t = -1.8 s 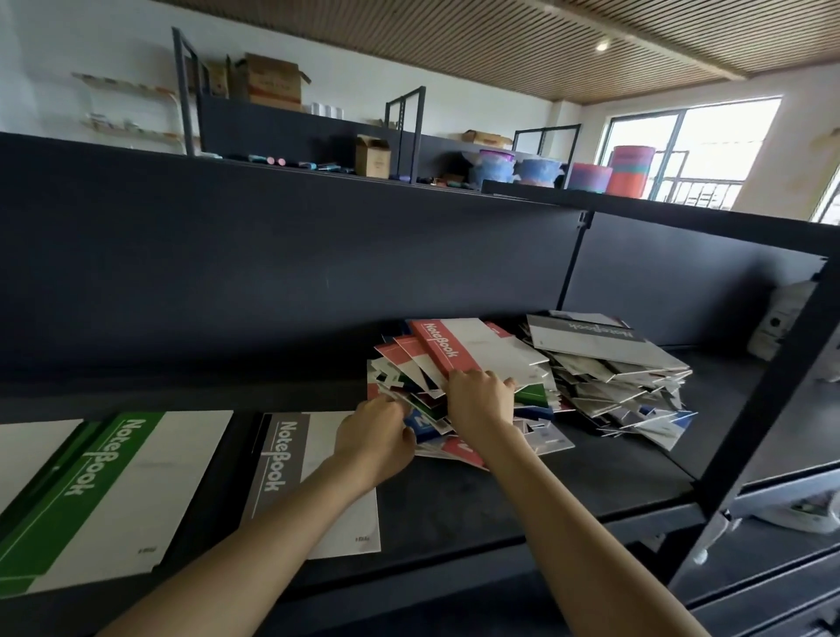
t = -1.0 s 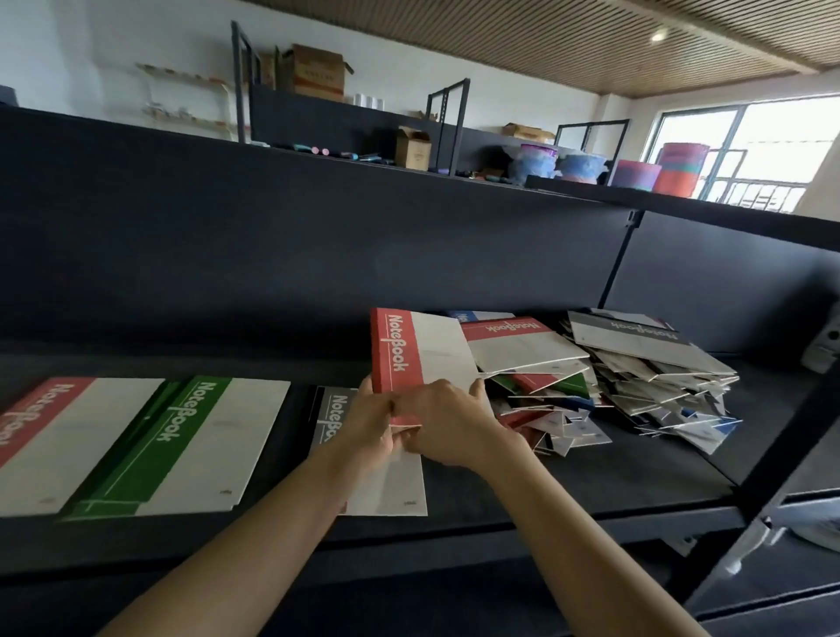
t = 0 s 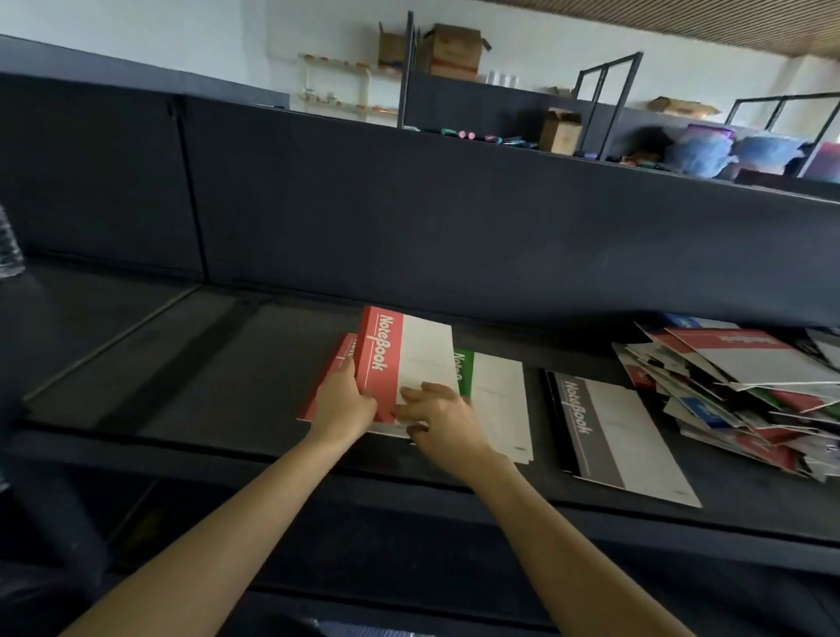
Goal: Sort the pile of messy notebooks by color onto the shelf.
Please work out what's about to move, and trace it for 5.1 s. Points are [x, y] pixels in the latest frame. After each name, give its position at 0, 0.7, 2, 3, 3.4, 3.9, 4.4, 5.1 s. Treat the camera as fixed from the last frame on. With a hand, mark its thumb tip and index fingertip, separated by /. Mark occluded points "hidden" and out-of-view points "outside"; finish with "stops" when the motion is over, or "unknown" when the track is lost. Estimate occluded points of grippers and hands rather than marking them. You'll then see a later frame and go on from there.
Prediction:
red and white notebook: [407, 365] [374, 381] [352, 382] [352, 382] [352, 382] hidden hidden hidden
red and white notebook: [748, 357] [748, 357] [747, 357] [603, 349] [487, 342] [378, 377] [357, 379] [357, 379]
blue and white notebook: [698, 322] [698, 322] [698, 322] [698, 322] [698, 322] [698, 322] [698, 322] [756, 355]
left hand: [369, 386]/[366, 355] [384, 401]/[382, 397] [654, 416]/[650, 406] [600, 368]/[587, 348] [482, 362]/[460, 339] [353, 381]/[349, 358] [438, 395]/[438, 385] [625, 404]/[624, 414]
right hand: [411, 421]/[386, 405] [391, 414]/[383, 408] [736, 378]/[739, 386] [676, 401]/[660, 383] [528, 407]/[520, 395] [388, 397]/[395, 417] [447, 400]/[445, 415] [723, 364]/[741, 348]

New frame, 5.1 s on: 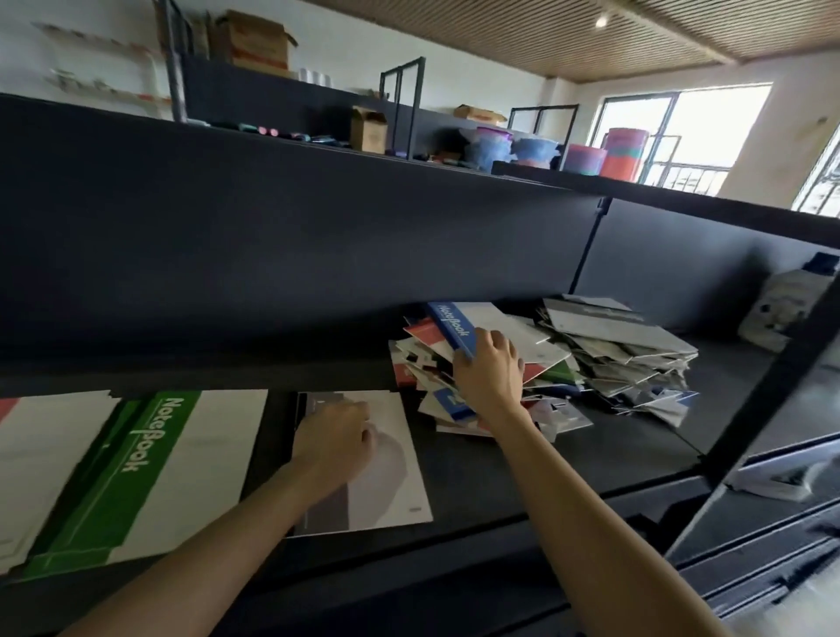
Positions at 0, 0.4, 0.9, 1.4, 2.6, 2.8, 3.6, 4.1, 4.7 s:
red and white notebook: [39, 466] [39, 466] [39, 466] [39, 466] [39, 466] [39, 466] [39, 466] outside outside
blue and white notebook: [488, 334] [482, 333] [482, 331] [483, 326] [333, 379] [290, 390] [191, 407] [15, 443] [52, 455]
left hand: [370, 415]/[372, 426] [401, 404]/[404, 415] [412, 412]/[409, 393] [405, 410]/[404, 390] [293, 408]/[289, 381] [227, 424]/[234, 396] [86, 464]/[82, 416] outside outside
right hand: [456, 350]/[473, 330] [452, 356]/[472, 346] [451, 352]/[469, 346] [478, 350]/[483, 339] [389, 399]/[378, 371] [339, 413]/[332, 376] [203, 461]/[209, 418] [25, 503]/[49, 451] [44, 510]/[75, 450]

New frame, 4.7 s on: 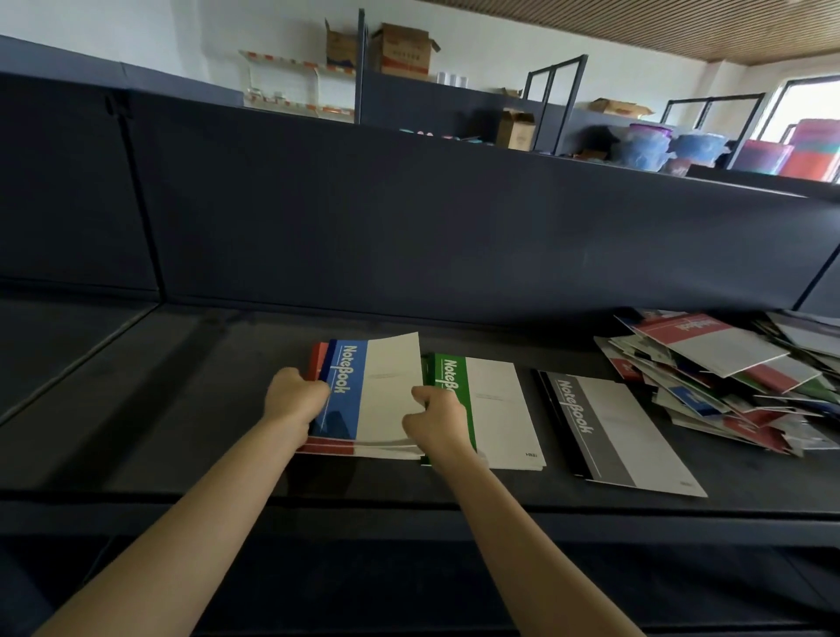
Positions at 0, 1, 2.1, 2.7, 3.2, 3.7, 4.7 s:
red and white notebook: [319, 368] [228, 402] [236, 405] [236, 405] [236, 405] [243, 405] [263, 403]
blue and white notebook: [370, 389] [315, 392] [361, 401] [357, 402] [374, 407] [375, 406] [399, 407]
stack of green and white notebooks: [487, 410] [487, 410] [486, 405] [520, 417] stops
stack of red and white notebooks: [348, 448] [244, 464] [208, 465] [208, 465] hidden hidden hidden
left hand: [326, 388]/[314, 383] [198, 405]/[183, 396] [386, 430]/[379, 412] [412, 436]/[405, 420] [390, 403]/[387, 379] [296, 400]/[275, 382] [325, 397]/[285, 377]
right hand: [418, 423]/[417, 386] [364, 423]/[366, 386] [432, 425]/[429, 399] [455, 424]/[457, 402] [417, 418]/[410, 387] [377, 435]/[383, 403] [367, 416]/[367, 392]

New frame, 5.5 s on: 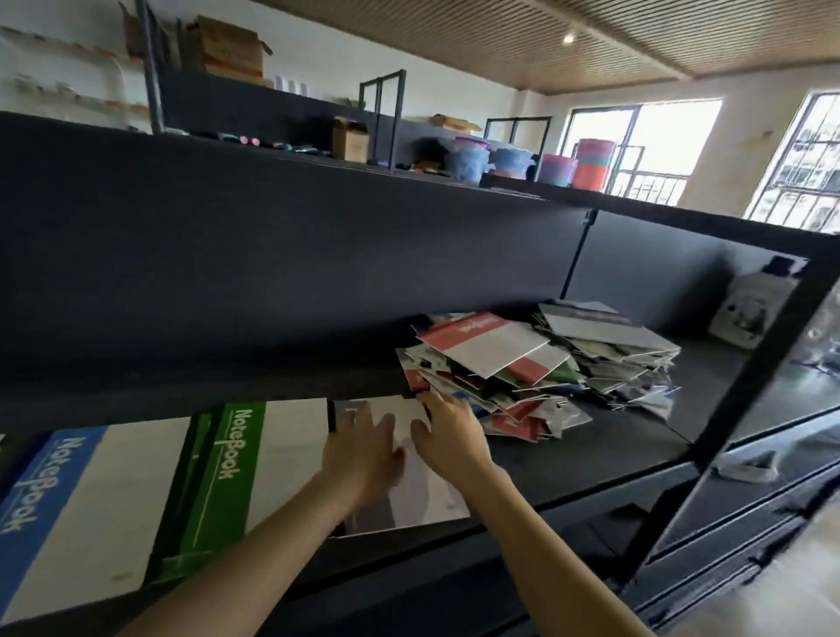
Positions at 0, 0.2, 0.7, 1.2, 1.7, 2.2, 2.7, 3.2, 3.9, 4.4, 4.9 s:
red and white notebook: [482, 343] [482, 343] [485, 337] [386, 359] [259, 390] [12, 523] outside outside outside stops
red and white notebook: [535, 365] [535, 365] [535, 365] [535, 365] [535, 365] [535, 365] [535, 365] [535, 365] [535, 365] [509, 341] [515, 342]
left hand: [405, 439]/[392, 410] [435, 429]/[419, 419] [437, 396]/[429, 382] [357, 376]/[356, 352] [238, 413]/[209, 380] [57, 515]/[59, 473] outside outside [359, 435]/[357, 423] [477, 389]/[475, 367] [485, 385]/[487, 361]
right hand: [416, 417]/[417, 385] [458, 381]/[461, 348] [494, 361]/[486, 359] [430, 396]/[407, 384] [292, 452]/[279, 427] [84, 542]/[103, 522] outside outside [391, 415]/[393, 386] [503, 373]/[503, 365] [510, 374]/[511, 367]

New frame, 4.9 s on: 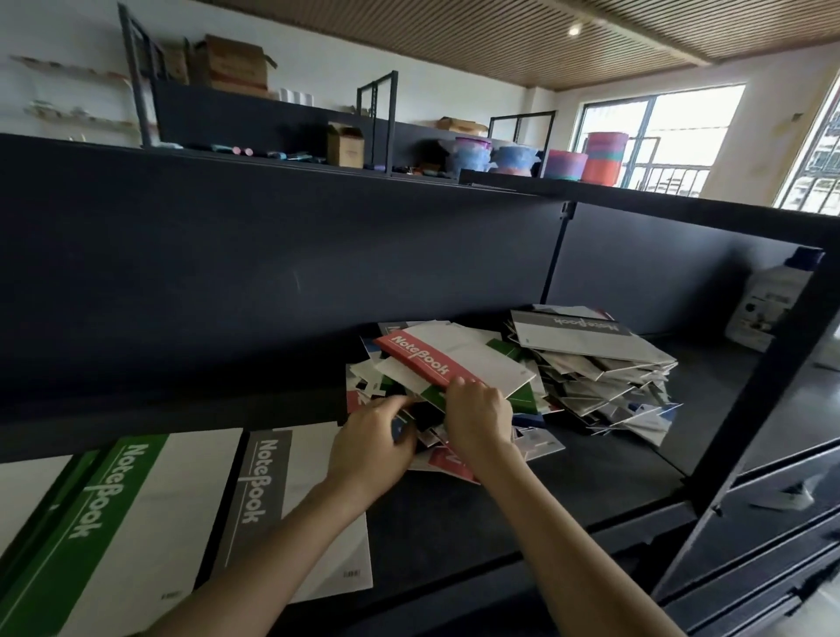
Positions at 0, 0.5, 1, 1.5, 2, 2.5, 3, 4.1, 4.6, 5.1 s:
red and white notebook: [455, 361] [380, 372] [246, 405] outside outside outside outside stops
green and white notebook: [411, 380] [411, 380] [411, 380] [411, 380] [411, 380] [411, 380] [411, 380] [443, 364] [383, 386] [194, 405]
left hand: [414, 415]/[419, 385] [360, 376]/[375, 371] [201, 429]/[194, 406] outside outside outside [37, 577]/[83, 516] [342, 458]/[345, 452] [371, 468]/[366, 432] [149, 419]/[146, 411]
right hand: [451, 399]/[456, 390] [357, 417]/[355, 397] [253, 452]/[210, 419] outside outside outside [53, 588]/[68, 551] [449, 409]/[452, 394] [353, 412]/[347, 403] [230, 433]/[235, 382]

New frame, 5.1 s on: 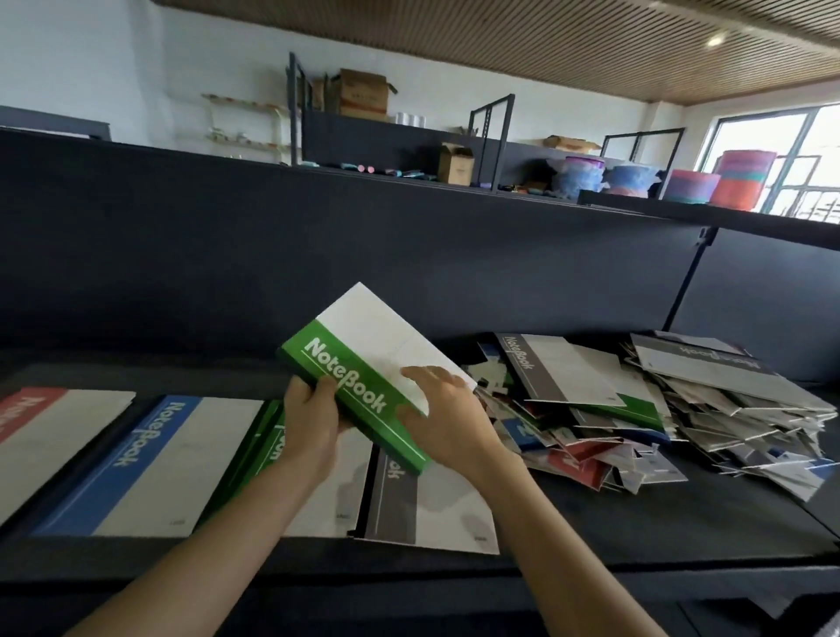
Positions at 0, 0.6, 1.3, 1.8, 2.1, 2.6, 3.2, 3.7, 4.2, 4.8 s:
green and white notebook: [378, 372] [314, 432] [314, 453] [305, 460] stops
gray and white notebook: [558, 368] [558, 368] [558, 368] [558, 368] [555, 371] [521, 388] [453, 411] [430, 462] [430, 463] [428, 456]
left hand: [335, 380]/[338, 372] [311, 452]/[312, 423] [354, 455]/[366, 421] [453, 455]/[451, 440] [464, 452]/[468, 434] [476, 391]/[489, 402] [415, 439]/[421, 408] [413, 491]/[401, 447] [429, 490]/[412, 446] [439, 486]/[408, 469]
right hand: [397, 399]/[399, 361] [363, 448]/[367, 410] [371, 468]/[372, 444] [505, 406]/[514, 372] [522, 398]/[533, 377] [482, 402]/[490, 412] [441, 453]/[443, 428] [426, 501]/[421, 483] [427, 526]/[420, 479] [430, 519]/[423, 506]

